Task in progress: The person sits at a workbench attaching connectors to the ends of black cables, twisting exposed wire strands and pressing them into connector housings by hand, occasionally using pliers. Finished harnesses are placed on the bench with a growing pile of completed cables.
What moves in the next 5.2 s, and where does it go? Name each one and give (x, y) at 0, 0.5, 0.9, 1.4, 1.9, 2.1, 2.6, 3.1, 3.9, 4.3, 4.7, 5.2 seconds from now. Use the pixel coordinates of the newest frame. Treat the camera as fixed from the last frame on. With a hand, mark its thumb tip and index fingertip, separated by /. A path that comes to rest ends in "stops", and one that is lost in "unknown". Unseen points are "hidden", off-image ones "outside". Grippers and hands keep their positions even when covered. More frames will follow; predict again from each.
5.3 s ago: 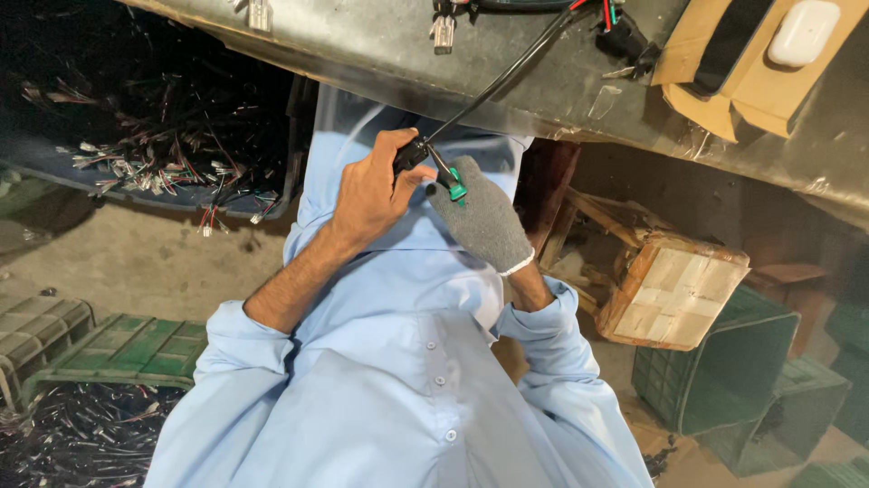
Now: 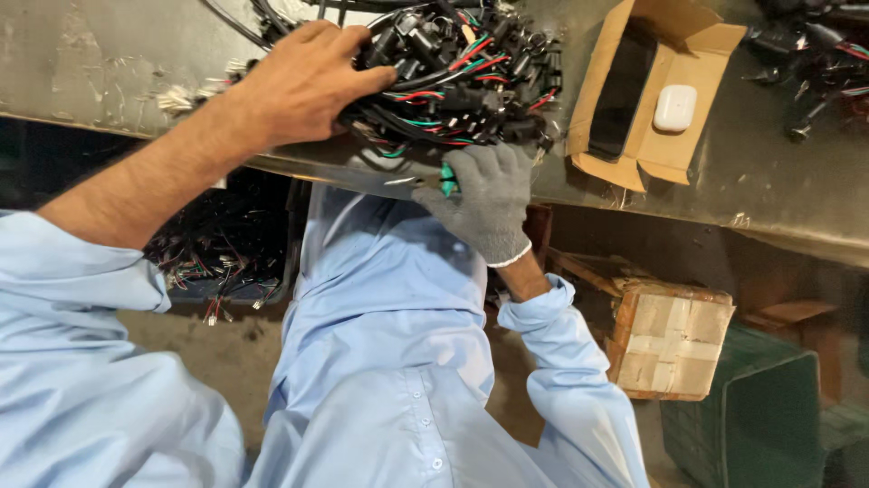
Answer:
green-handled needle-nose pliers: (445, 180) (438, 138) stops
black cable harness with switch: hidden hidden hidden (408, 239) (410, 232) (390, 185) (493, 189) (476, 274) (548, 253) (539, 263) (522, 202) (487, 181)
right hand: (415, 190)/(448, 158) (409, 157)/(445, 120) (454, 126)/(506, 85) (430, 244)/(430, 228) (420, 244)/(414, 222) (426, 215)/(422, 212) (445, 213)/(438, 205) (433, 240)/(432, 232) (439, 246)/(453, 224) (426, 255)/(439, 235) (430, 249)/(438, 237) (403, 220)/(419, 186)

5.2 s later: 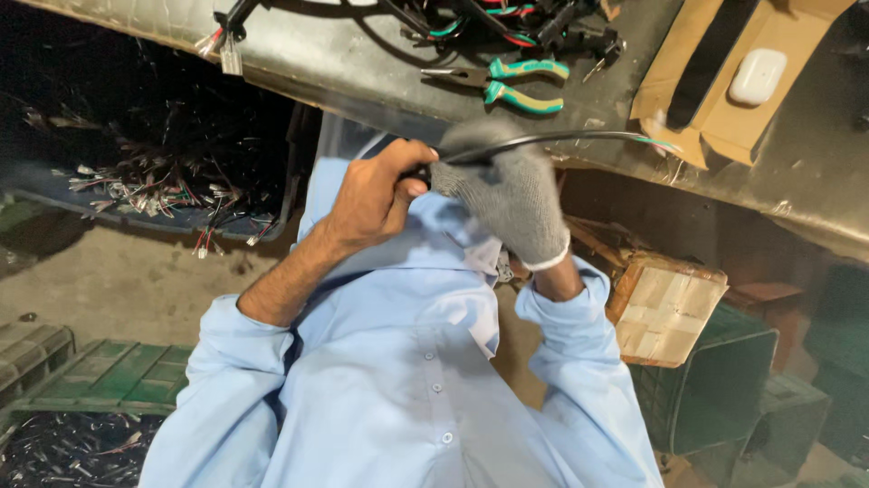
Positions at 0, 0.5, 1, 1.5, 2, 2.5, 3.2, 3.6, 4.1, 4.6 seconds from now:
green-handled needle-nose pliers: (494, 81) (488, 144) (491, 183) (443, 186) (454, 193) (447, 201) (436, 184) (444, 178) (511, 93) (519, 99)
black cable harness with switch: (536, 138) (488, 69) (528, 148) (514, 140) (502, 125) (508, 126) (481, 148) (478, 125) hidden hidden
left hand: (431, 182)/(429, 151) (386, 143)/(380, 110) (414, 205)/(415, 174) (428, 204)/(415, 172) (426, 194)/(410, 165) (425, 190)/(413, 155) (423, 185)/(413, 148) (397, 180)/(372, 143) (283, 83)/(221, 38) outside
right hand: (439, 173)/(459, 135) (467, 145)/(499, 99) (453, 162)/(455, 157) (421, 191)/(429, 157) (435, 206)/(452, 189) (428, 212)/(448, 202) (414, 188)/(426, 169) (417, 189)/(433, 162) (474, 100)/(519, 64) (522, 81)/(577, 36)

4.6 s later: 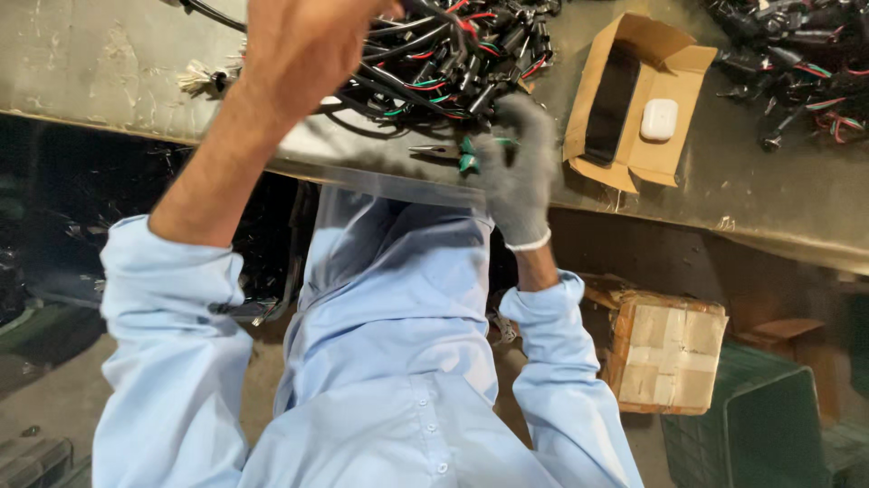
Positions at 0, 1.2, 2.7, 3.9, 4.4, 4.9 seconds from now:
green-handled needle-nose pliers: (466, 155) (466, 155) (466, 155) (466, 155) (472, 196) (454, 228)
black cable harness with switch: (421, 11) (377, 196) (475, 207) (484, 214) (455, 138) (480, 192)
left hand: (376, 23)/(399, 21) (309, 156)/(288, 151) (415, 255)/(418, 240) (421, 263)/(424, 241) (399, 208)/(390, 180) (406, 256)/(402, 229)
right hand: (465, 139)/(502, 103) (423, 222)/(419, 210) (408, 263)/(413, 250) (424, 247)/(421, 245) (456, 195)/(479, 167) (420, 209)/(422, 208)

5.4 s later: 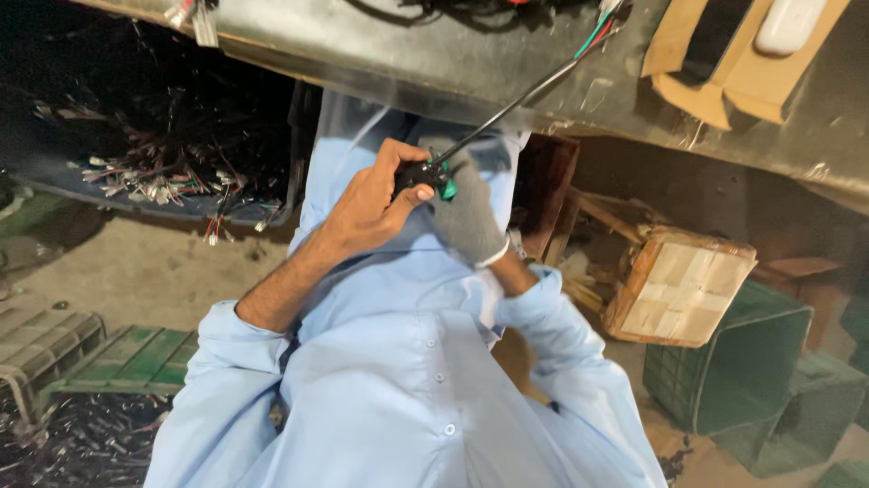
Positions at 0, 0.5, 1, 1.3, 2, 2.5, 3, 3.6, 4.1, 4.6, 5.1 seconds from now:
green-handled needle-nose pliers: (444, 180) (448, 175) (443, 185) (439, 178) (450, 162) (512, 57) (519, 59) stops
black cable harness with switch: (505, 111) (487, 95) (487, 89) (489, 94) (459, 81) hidden hidden hidden hidden hidden hidden
black cable harness with switch: hidden hidden hidden hidden hidden hidden outside (582, 85) (424, 152) (437, 157) (461, 97)
left hand: (428, 187)/(416, 155) (423, 176)/(406, 145) (420, 173)/(403, 138) (420, 160)/(408, 127) (397, 166)/(369, 121) (288, 50)/(247, 17) outside (451, 130)/(462, 105) (379, 143)/(373, 119) (369, 117)/(349, 103) (365, 152)/(371, 93)
right hand: (413, 173)/(426, 144) (426, 187)/(445, 167) (426, 198)/(445, 178) (421, 189)/(436, 165) (430, 181)/(442, 147) (473, 66)/(520, 16) (608, 44)/outside (571, 104)/(523, 129) (461, 170)/(459, 153) (445, 177)/(448, 161) (446, 181)/(440, 142)

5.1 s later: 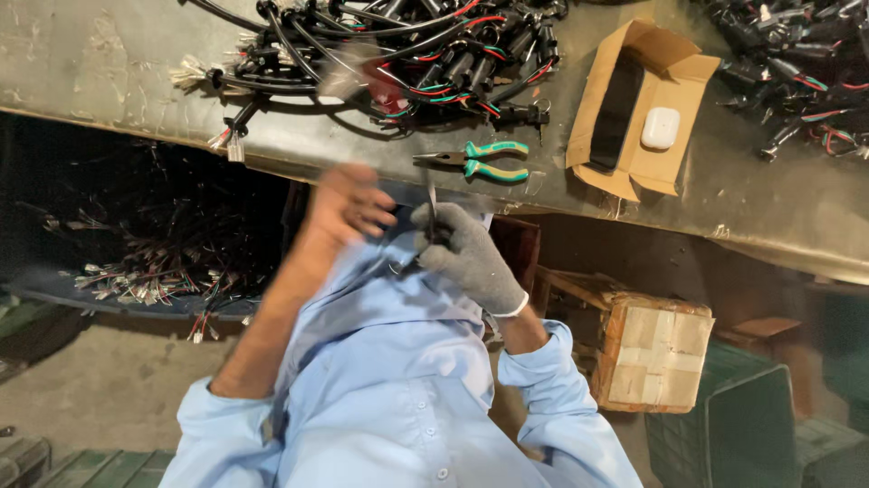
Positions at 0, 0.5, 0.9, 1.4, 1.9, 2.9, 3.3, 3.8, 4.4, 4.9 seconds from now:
green-handled needle-nose pliers: (471, 160) (471, 160) (471, 160) (471, 160) (470, 193) (420, 248) (415, 247) (414, 239) (407, 244) (466, 153)
black cable harness with switch: (430, 190) (473, 212) (491, 226) (479, 188) (464, 161) (454, 172) (457, 178) (458, 176) (444, 178) hidden
left hand: (353, 235)/(358, 190) (413, 263)/(412, 244) (412, 253)/(415, 233) (422, 255)/(427, 237) (400, 237)/(387, 195) (399, 246)/(381, 219) (389, 237)/(381, 212) (391, 239)/(387, 225) (389, 239)/(371, 219) (293, 174)/(254, 149)
right hand: (423, 257)/(416, 226) (408, 256)/(415, 237) (408, 250)/(417, 243) (412, 252)/(423, 235) (444, 208)/(481, 169) (406, 262)/(421, 253) (396, 259)/(412, 244) (392, 244)/(402, 223) (396, 259)/(408, 238) (438, 159)/(465, 130)

